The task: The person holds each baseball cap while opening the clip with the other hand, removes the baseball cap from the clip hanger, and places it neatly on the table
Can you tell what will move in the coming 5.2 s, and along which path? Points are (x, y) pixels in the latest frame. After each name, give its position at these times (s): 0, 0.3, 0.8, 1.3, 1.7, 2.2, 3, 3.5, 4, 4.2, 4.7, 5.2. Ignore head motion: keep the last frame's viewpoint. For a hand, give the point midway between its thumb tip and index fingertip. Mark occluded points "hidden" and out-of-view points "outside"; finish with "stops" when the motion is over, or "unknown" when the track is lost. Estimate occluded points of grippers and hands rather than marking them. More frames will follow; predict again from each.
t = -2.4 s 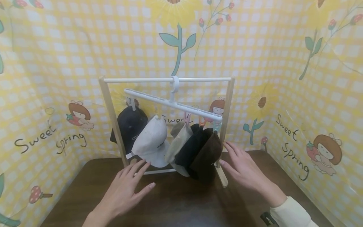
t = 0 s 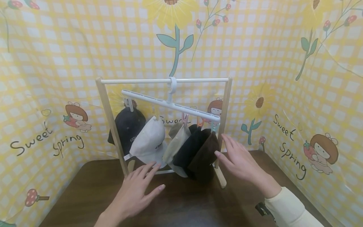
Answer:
left hand: (157, 174) (159, 173) (160, 173) (162, 174) (163, 174) (164, 174) (167, 176) (169, 176) (171, 175) stops

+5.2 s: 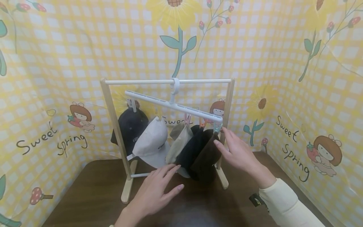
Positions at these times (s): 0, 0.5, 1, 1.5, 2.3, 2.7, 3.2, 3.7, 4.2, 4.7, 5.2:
left hand: (176, 174) (178, 174) (179, 176) (182, 176) (185, 177) (186, 178) (188, 178) (189, 178) (191, 179) (191, 180) (191, 182)

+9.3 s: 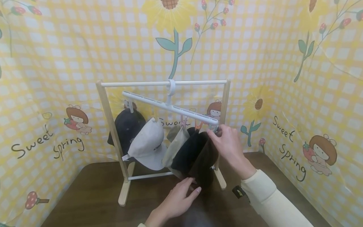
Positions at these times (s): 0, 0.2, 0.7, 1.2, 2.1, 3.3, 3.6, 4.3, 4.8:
left hand: (194, 184) (194, 184) (196, 185) (197, 183) (196, 183) (198, 183) (198, 183) (199, 183) (201, 182)

